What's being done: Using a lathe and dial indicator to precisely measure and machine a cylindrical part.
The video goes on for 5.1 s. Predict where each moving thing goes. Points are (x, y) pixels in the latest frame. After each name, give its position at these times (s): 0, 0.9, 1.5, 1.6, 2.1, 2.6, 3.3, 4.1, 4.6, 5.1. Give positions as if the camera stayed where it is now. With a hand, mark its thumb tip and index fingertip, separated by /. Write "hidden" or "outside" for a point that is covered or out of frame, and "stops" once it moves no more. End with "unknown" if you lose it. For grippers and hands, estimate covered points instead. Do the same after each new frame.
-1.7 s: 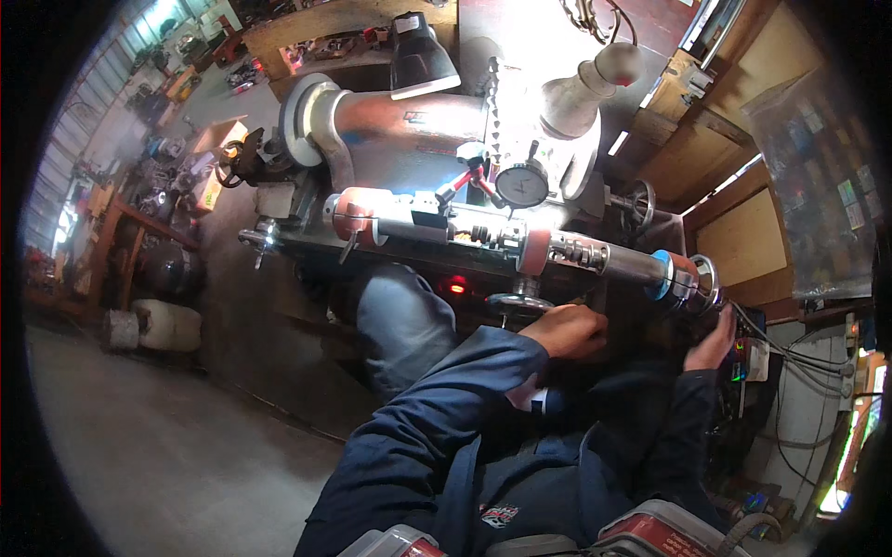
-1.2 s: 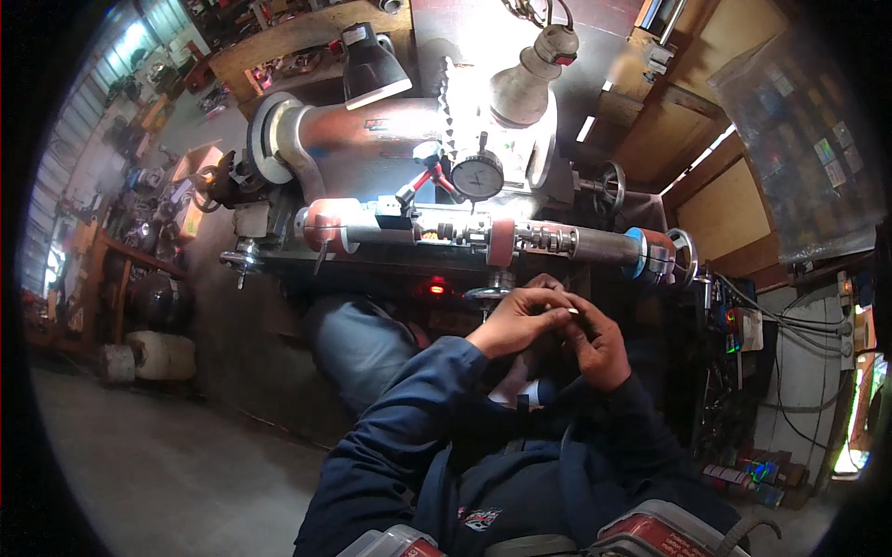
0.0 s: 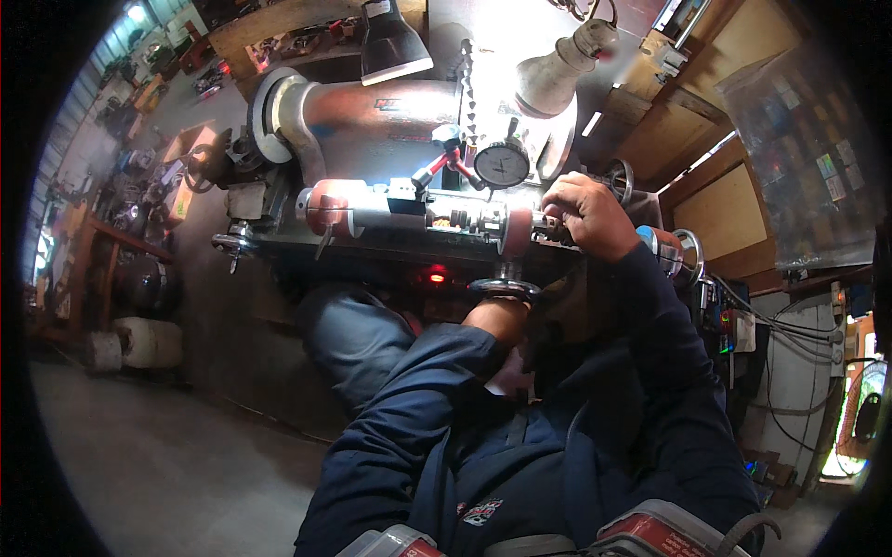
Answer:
right hand: (552, 214)/(548, 207) (556, 208)/(550, 206) (550, 206)/(553, 206) (552, 205)/(555, 207) (705, 222)/(720, 206) (703, 274)/(702, 269) (687, 243)/(684, 237) (683, 279)/(678, 272) (708, 272)/(701, 270) (694, 211)/(693, 200)

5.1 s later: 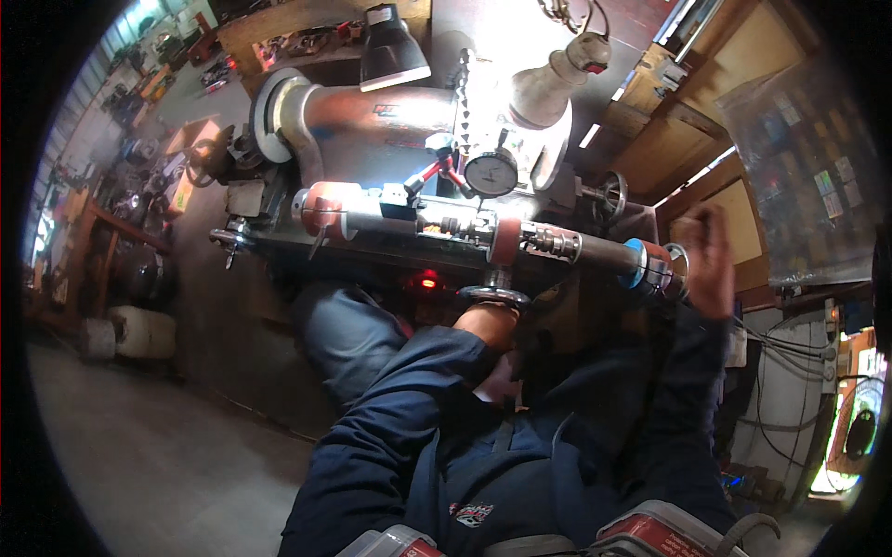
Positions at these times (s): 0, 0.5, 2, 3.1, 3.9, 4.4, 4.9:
left hand: (507, 339)/(513, 312) (512, 339)/(514, 319) (508, 341)/(511, 319) (508, 350)/(505, 332) (510, 344)/(514, 314) (512, 342)/(516, 315) (509, 344)/(507, 320)
right hand: (686, 226)/(685, 214) (544, 216)/(540, 210) (543, 212)/(537, 214) (560, 204)/(556, 202) (704, 280)/(702, 274) (694, 256)/(689, 247) (668, 277)/(665, 266)

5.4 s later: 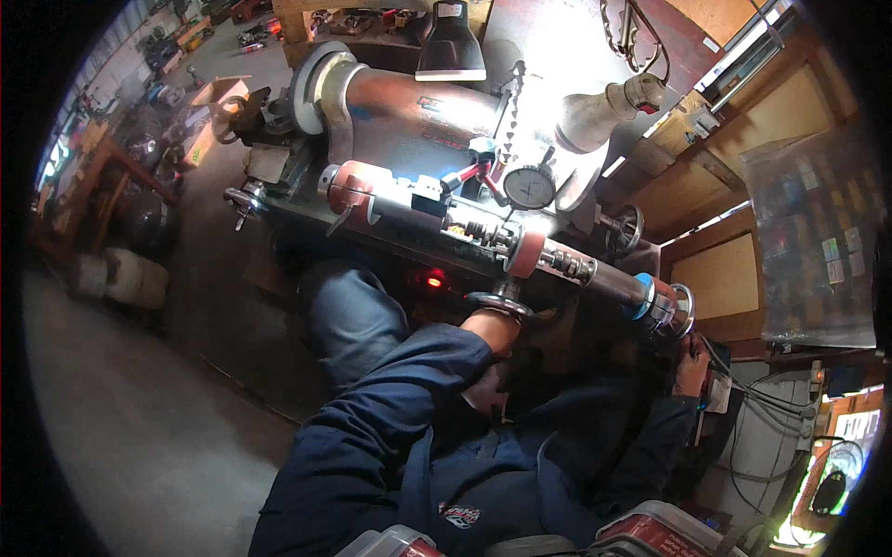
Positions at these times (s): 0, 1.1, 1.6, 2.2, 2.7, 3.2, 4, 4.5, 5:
right hand: (683, 336)/(683, 329) (674, 300)/(668, 294) (677, 334)/(675, 328) (700, 328)/(699, 325) (592, 244)/(594, 237) (565, 237)/(565, 230) (560, 237)/(558, 230) (572, 241)/(575, 241) (563, 232)/(567, 237)

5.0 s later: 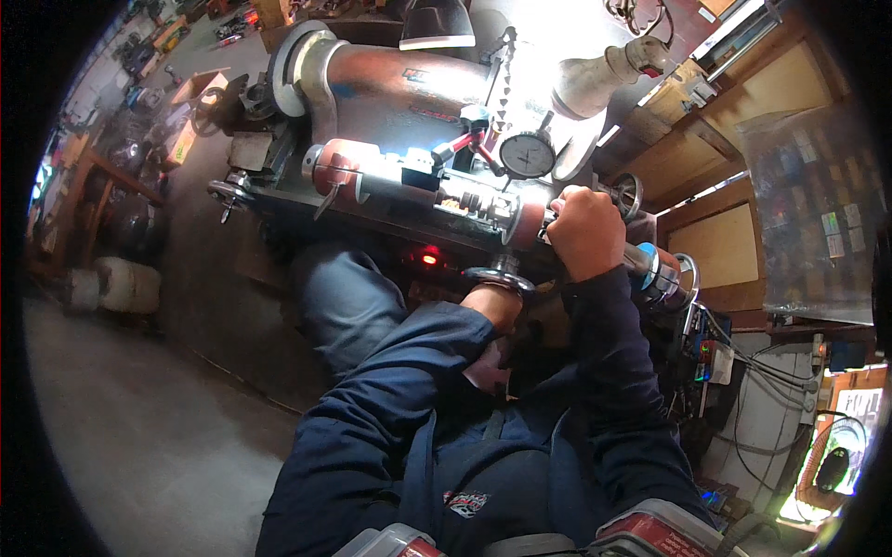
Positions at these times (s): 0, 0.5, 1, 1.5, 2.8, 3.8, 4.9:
right hand: (563, 203)/(567, 208) (566, 206)/(566, 200) (560, 211)/(558, 203) (563, 209)/(557, 204) (657, 213)/(665, 202) (710, 283)/(703, 282) (678, 306)/(672, 296)

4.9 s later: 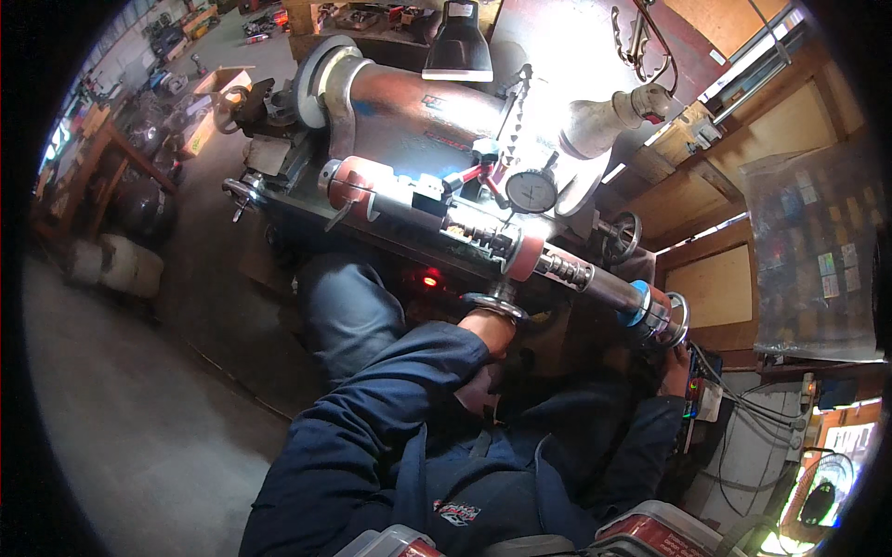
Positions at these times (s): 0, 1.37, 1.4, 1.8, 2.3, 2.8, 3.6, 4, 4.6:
left hand: (500, 353)/(500, 333) (508, 367)/(506, 350) (510, 367)/(508, 350) (506, 361)/(509, 345) (510, 356)/(512, 347) (506, 361)/(506, 345) (508, 361)/(509, 351) (507, 360)/(507, 344) (506, 357)/(508, 343)
right hand: (668, 342)/(663, 332) (665, 338)/(662, 333) (666, 340)/(663, 334) (687, 335)/(678, 332) (689, 339)/(685, 332) (697, 317)/(691, 312) (664, 305)/(659, 303) (656, 324)/(653, 321) (692, 333)/(684, 329)

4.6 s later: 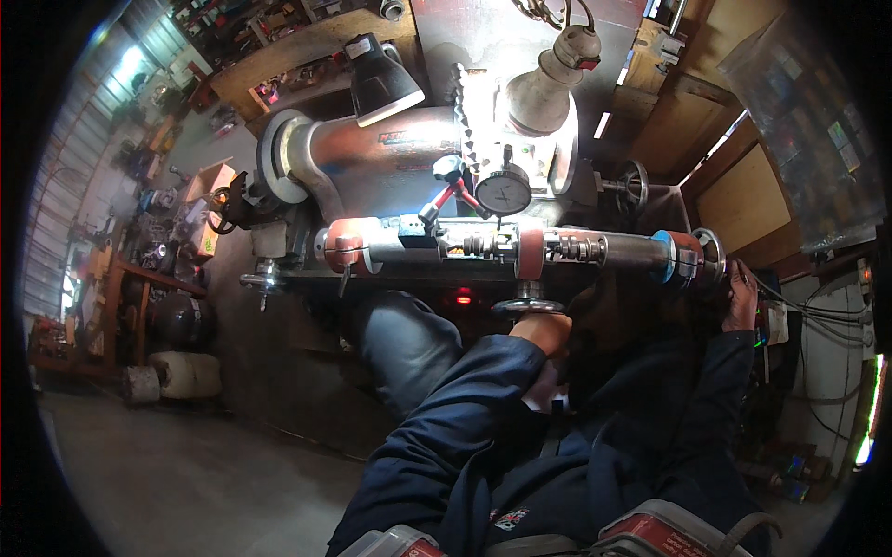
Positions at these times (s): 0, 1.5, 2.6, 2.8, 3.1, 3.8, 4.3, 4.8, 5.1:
machined steel shaft: (567, 248) (568, 248) (575, 246) (576, 244) (587, 242) (588, 239) (586, 239) (575, 244) (572, 245)
right hand: (734, 262)/(725, 260) (705, 254)/(694, 254) (727, 229)/(717, 235) (706, 241)/(704, 233) (717, 271)/(712, 260) (720, 259)/(712, 256) (710, 238)/(704, 234) (724, 276)/(718, 267) (736, 257)/(726, 257)

